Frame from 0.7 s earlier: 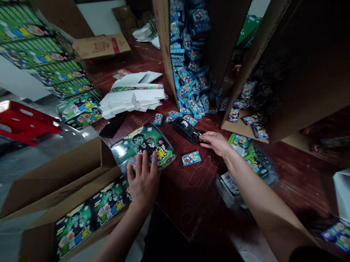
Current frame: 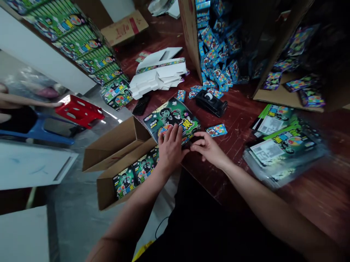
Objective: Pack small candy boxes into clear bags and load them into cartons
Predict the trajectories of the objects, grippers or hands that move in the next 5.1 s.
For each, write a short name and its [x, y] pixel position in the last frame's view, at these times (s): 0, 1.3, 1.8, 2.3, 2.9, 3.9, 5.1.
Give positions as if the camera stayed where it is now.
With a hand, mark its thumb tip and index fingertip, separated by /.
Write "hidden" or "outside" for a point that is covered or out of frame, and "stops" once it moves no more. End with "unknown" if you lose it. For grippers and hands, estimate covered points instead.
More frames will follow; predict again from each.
green printed display box: [172, 124] [174, 128] [96, 97] [95, 90] [94, 84] stops
white folding display carton: hidden hidden [136, 65] [147, 71] [97, 9] [156, 155] [161, 202]
left hand: [187, 147]/[182, 127] [165, 142]/[163, 140] [85, 117]/[93, 115] unknown
right hand: [193, 146]/[194, 135] [189, 141]/[198, 130] [159, 126]/[157, 109] [164, 84]/[163, 77] [161, 7]/[147, 5] [234, 161]/[227, 176] [181, 195]/[191, 188]

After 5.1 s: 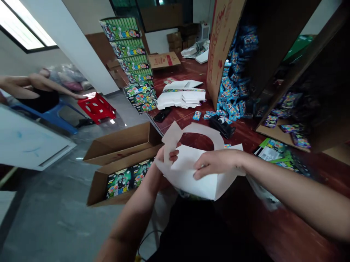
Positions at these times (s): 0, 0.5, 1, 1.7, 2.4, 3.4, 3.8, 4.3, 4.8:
white folding display carton: [198, 166] [195, 161] [198, 159] [190, 170] [184, 170] [186, 138] [178, 132] [177, 129] [173, 117]
left hand: [179, 138]/[183, 142] [185, 157]/[174, 139] [183, 145]/[178, 139] [178, 158]/[170, 145] [167, 173]/[170, 179] [180, 167]/[169, 151] [167, 159]/[176, 153] [193, 162]/[202, 152] [222, 140]/[219, 124]
right hand: [197, 181]/[204, 180] [210, 164]/[209, 158] unknown

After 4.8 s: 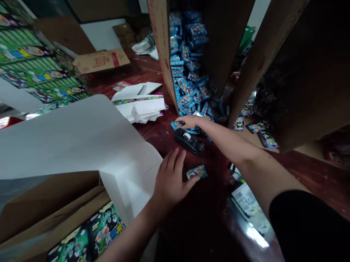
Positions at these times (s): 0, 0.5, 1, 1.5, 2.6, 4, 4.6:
clear bag with green print: hidden hidden [268, 199] outside outside [235, 200] [235, 200]
bunch of blue candy boxes: [185, 126] [215, 147] [215, 139] stops
blue candy box: hidden hidden hidden hidden hidden [221, 138] [290, 252]
purple candy box: hidden [269, 138] [269, 138] [269, 138] [269, 138] [267, 135] outside
left hand: [194, 177]/[184, 153] [240, 189]/[232, 171] [273, 182]/[273, 178] outside/[304, 244] outside [234, 161]/[230, 136] outside/[313, 233]
right hand: [179, 130]/[177, 125] [228, 141]/[224, 130] [315, 200]/[309, 186] outside/[319, 248] outside [262, 144]/[259, 132] outside

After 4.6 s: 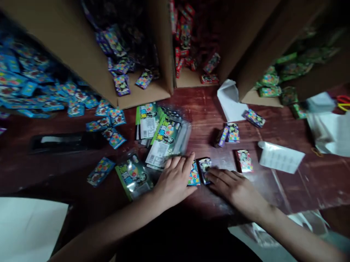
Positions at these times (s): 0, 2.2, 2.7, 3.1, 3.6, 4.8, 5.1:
clear bag with green print: [134, 178] [134, 178] [134, 178] [134, 178] [130, 201] [184, 209] [190, 203]
blue candy box: [193, 174] hidden [185, 164] [189, 174] [189, 174] [207, 203] [208, 197]
purple candy box: [206, 170] hidden hidden [203, 175] [203, 175] [215, 200] hidden
red candy box: [244, 161] hidden [216, 174] [215, 171] [215, 171] [216, 189] [216, 193]
green candy box: hidden [257, 70] [263, 141] [241, 183] [237, 182] [236, 190] [234, 191]
right hand: [217, 182]/[208, 171] [253, 78]/[258, 66] [271, 136]/[265, 129] [251, 196]/[247, 178] [227, 200]/[225, 164] [212, 225]/[199, 187] [218, 209]/[206, 187]

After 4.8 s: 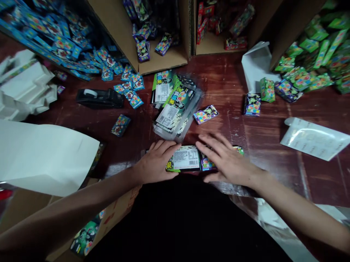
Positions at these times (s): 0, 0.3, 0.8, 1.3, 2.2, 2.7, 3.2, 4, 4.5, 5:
clear bag with green print: [182, 158] [191, 156] [193, 156] [200, 159] [207, 158] [212, 148] [222, 132] [217, 142] [224, 142] [238, 149]
green candy box: [238, 151] [236, 154] [232, 158] [229, 162] [223, 158] [227, 146] [231, 121] hidden hidden hidden
left hand: [176, 171]/[182, 146] [181, 170]/[187, 144] [184, 169]/[190, 143] [188, 171]/[195, 145] [192, 169]/[200, 144] [197, 162]/[202, 136] [219, 147]/[207, 116] [207, 124]/[208, 118] [215, 125]/[213, 127] [223, 131]/[220, 130]
right hand: [207, 180]/[200, 143] [216, 171]/[208, 149] [213, 171]/[206, 148] [222, 173]/[215, 150] [229, 170]/[222, 145] [231, 162]/[226, 141] [234, 134]/[235, 119] [228, 135]/[229, 128] [230, 128]/[227, 132] [297, 119]/[295, 108]

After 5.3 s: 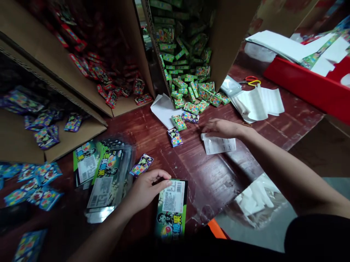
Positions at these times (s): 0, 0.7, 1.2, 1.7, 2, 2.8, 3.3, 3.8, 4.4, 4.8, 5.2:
clear bag with green print: [172, 209] [187, 206] [183, 209] [177, 212] [174, 218] [133, 226] [135, 235] [131, 257] outside outside outside
white sticker sheet: [219, 144] [205, 159] [205, 163] [195, 169] [187, 170] [199, 174] stops
left hand: [170, 182]/[169, 182] [196, 179]/[197, 177] [189, 180]/[192, 179] [181, 184]/[181, 181] [177, 190]/[177, 185] [115, 203]/[107, 198] [127, 237]/[119, 216] [119, 226]/[121, 224] [111, 232]/[114, 220] [114, 229]/[117, 227] [116, 243]/[117, 231]
right hand: [206, 135]/[203, 134] [201, 155]/[201, 155] [195, 151]/[195, 152] [197, 175]/[192, 161] [181, 188]/[174, 167] [158, 204]/[163, 169] [152, 203]/[164, 161] [146, 221]/[146, 186] [139, 223]/[147, 182] [128, 224]/[140, 179] [133, 229]/[139, 182]

